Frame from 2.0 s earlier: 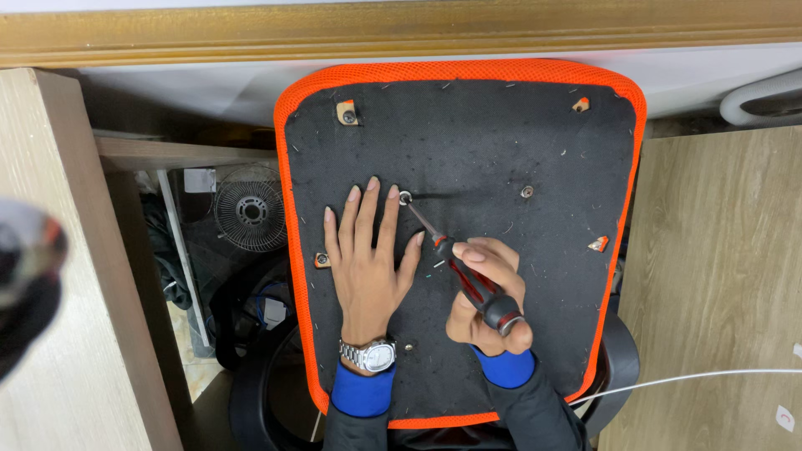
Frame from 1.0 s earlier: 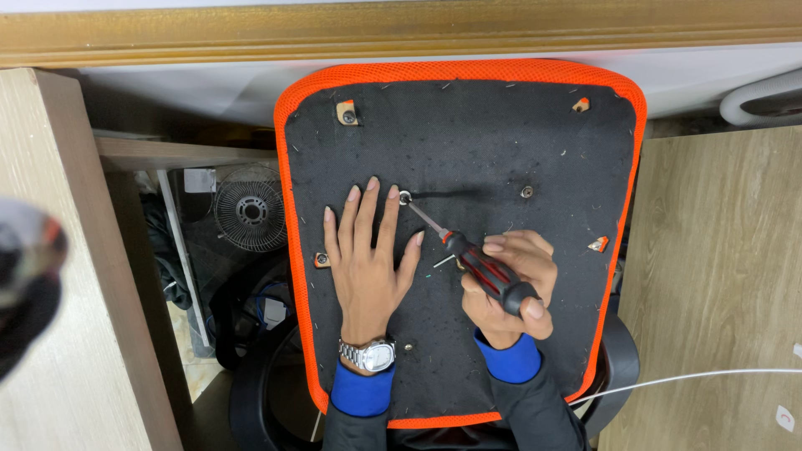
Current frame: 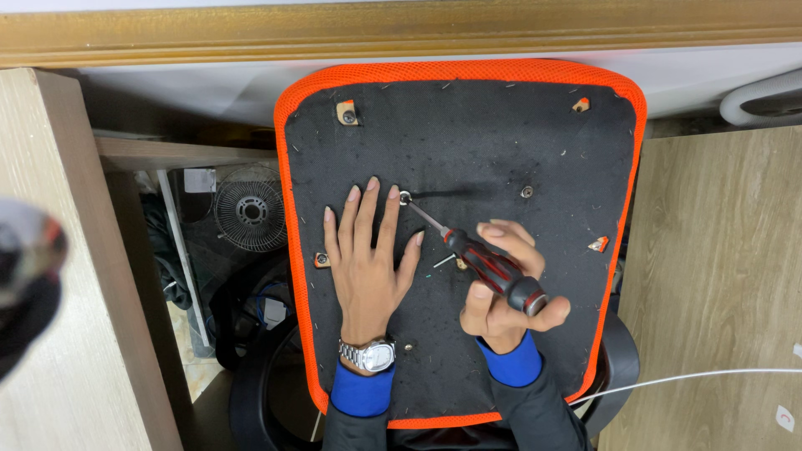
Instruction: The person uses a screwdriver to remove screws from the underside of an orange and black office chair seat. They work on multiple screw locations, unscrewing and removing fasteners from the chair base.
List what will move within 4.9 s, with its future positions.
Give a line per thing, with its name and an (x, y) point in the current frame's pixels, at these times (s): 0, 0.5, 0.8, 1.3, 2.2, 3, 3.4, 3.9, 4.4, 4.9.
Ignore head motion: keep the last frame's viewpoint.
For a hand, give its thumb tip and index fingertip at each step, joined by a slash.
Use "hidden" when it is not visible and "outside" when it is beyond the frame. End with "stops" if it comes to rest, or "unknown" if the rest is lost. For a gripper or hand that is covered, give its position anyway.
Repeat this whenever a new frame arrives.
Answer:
red and black screwdriver: (476, 257) (466, 263) (467, 263) (468, 261) (480, 255) (472, 263) (481, 256) (496, 237) (491, 247) (487, 253)
right hand: (477, 284)/(558, 301) (468, 272)/(530, 316) (463, 286)/(528, 320) (465, 280)/(530, 305) (482, 287)/(541, 265) (499, 326)/(519, 280) (511, 304)/(537, 259) (535, 283)/(572, 230) (512, 285)/(551, 236) (488, 268)/(534, 237)

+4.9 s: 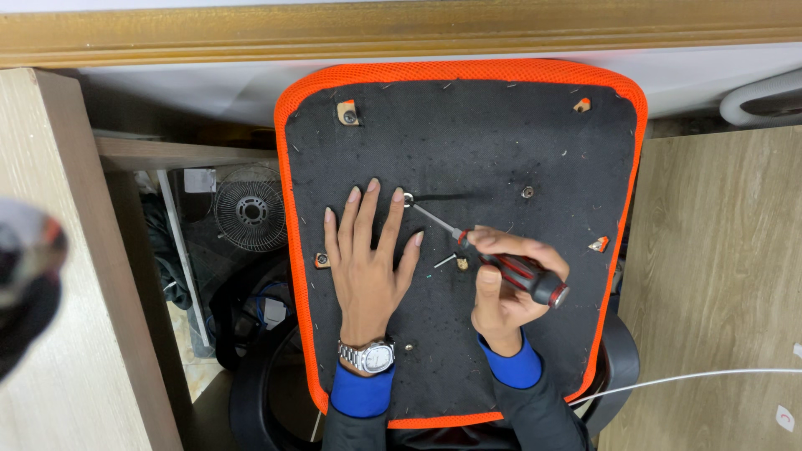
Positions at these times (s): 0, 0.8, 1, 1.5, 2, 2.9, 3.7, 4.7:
red and black screwdriver: (487, 253) (490, 247) (489, 247) (442, 283) (411, 282) (456, 279) (468, 263) (466, 266)
left hand: (418, 234)/(399, 192) (418, 231)/(385, 193) (417, 232)/(386, 193) (421, 279)/(424, 269) (456, 358)/(440, 349) (392, 235)/(386, 209) (412, 237)/(392, 195) (413, 236)/(394, 196)
right hand: (488, 268)/(535, 237) (507, 280)/(541, 223) (487, 267)/(531, 231) (413, 303)/(439, 290) (406, 315)/(398, 294) (433, 309)/(483, 297) (472, 287)/(533, 317) (454, 279)/(524, 311)

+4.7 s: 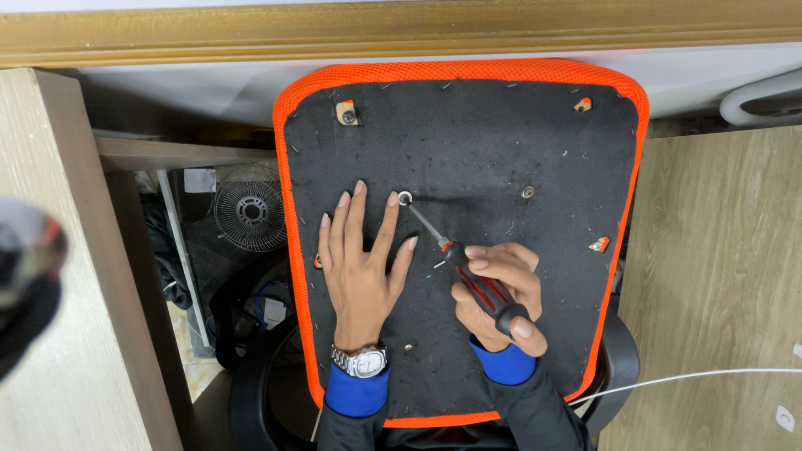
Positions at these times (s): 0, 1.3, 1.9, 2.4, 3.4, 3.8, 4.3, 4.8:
red and black screwdriver: (465, 267) (488, 243) (477, 259) (477, 259) (484, 252) (479, 253) (479, 255) (489, 245)
right hand: (453, 280)/(523, 312) (501, 269)/(589, 266) (475, 291)/(544, 302) (498, 290)/(569, 303) (488, 267)/(573, 275) (484, 276)/(562, 279) (484, 282)/(567, 278) (495, 263)/(588, 269)

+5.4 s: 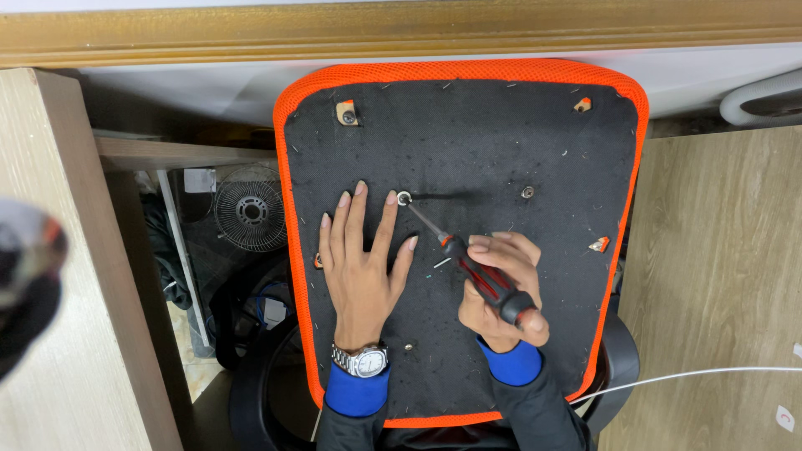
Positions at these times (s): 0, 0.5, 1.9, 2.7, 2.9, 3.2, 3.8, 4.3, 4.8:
red and black screwdriver: (469, 262) (473, 262) (484, 250) (468, 262) (468, 263) (470, 262) (474, 260) (473, 259) (460, 271)
right hand: (473, 272)/(537, 307) (468, 285)/(535, 302) (487, 261)/(567, 286) (464, 283)/(536, 307) (461, 278)/(526, 311) (471, 283)/(533, 305) (469, 265)/(542, 297) (465, 275)/(531, 287) (446, 286)/(497, 312)

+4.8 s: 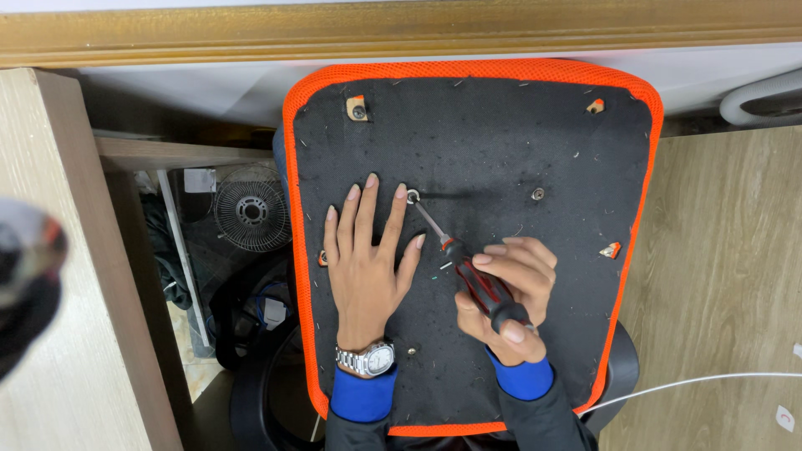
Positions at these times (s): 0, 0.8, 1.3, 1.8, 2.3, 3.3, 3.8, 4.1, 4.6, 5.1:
red and black screwdriver: (469, 272) (460, 271) (470, 263) (463, 271) (469, 269) (476, 267) (491, 259) (494, 254) (505, 237) (488, 243)
right hand: (453, 287)/(507, 314) (436, 278)/(476, 322) (451, 270)/(519, 305) (462, 281)/(516, 330) (470, 280)/(517, 328) (478, 308)/(527, 304) (507, 304)/(533, 274) (505, 290)/(540, 256) (517, 264)/(561, 227) (488, 263)/(536, 233)

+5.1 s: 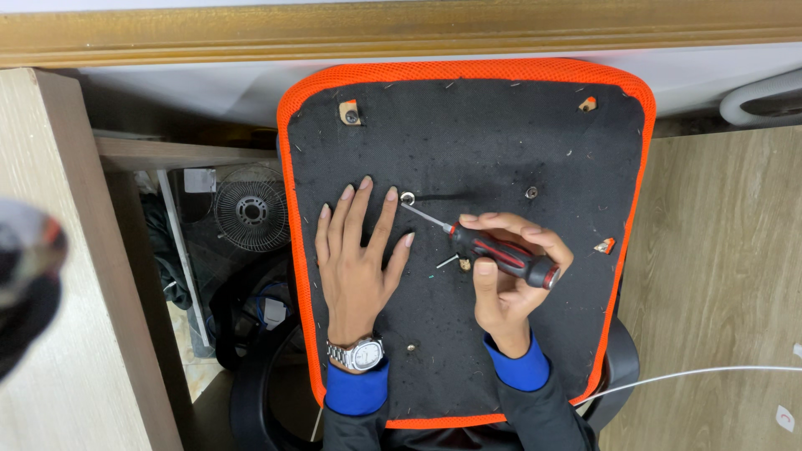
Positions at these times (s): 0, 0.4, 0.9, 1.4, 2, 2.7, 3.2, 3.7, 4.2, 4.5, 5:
red and black screwdriver: (480, 242) (526, 205) (519, 207) (526, 209) (534, 210) (564, 204) (608, 224) (588, 323) (543, 256) (559, 243) (562, 299)
long silver screw: (447, 261) (447, 261) (447, 261) (447, 261) (453, 265) (479, 277) (469, 271) stops
left hand: (410, 234)/(392, 195) (408, 234)/(399, 197) (406, 237)/(402, 200) (442, 257)/(427, 219) (455, 273)/(443, 257) (461, 275)/(474, 266) (472, 270)/(465, 263) (466, 264)/(464, 263) stops
right hand: (480, 262)/(527, 232) (571, 204)/(585, 164) (553, 197)/(589, 157) (553, 202)/(600, 150) (555, 205)/(609, 152) (575, 202)/(661, 176) (603, 226)/(724, 239) (573, 326)/(728, 360) (558, 237)/(563, 208) (546, 256)/(576, 187) (520, 291)/(523, 255)

